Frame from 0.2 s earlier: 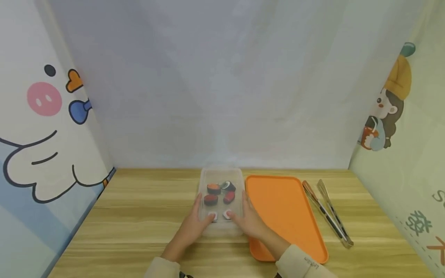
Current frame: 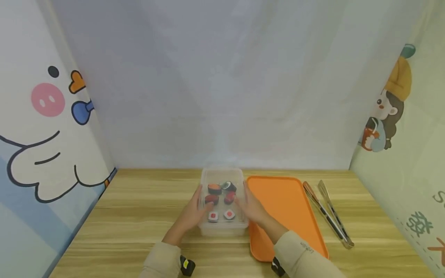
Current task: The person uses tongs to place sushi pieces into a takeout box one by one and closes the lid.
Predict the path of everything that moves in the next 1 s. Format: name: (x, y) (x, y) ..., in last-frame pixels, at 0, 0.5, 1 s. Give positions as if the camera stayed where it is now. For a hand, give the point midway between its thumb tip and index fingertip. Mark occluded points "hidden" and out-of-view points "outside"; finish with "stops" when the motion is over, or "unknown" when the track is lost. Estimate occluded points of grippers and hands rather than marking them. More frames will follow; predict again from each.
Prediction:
left hand: (206, 190) (205, 182) (209, 173)
right hand: (236, 186) (236, 180) (233, 175)

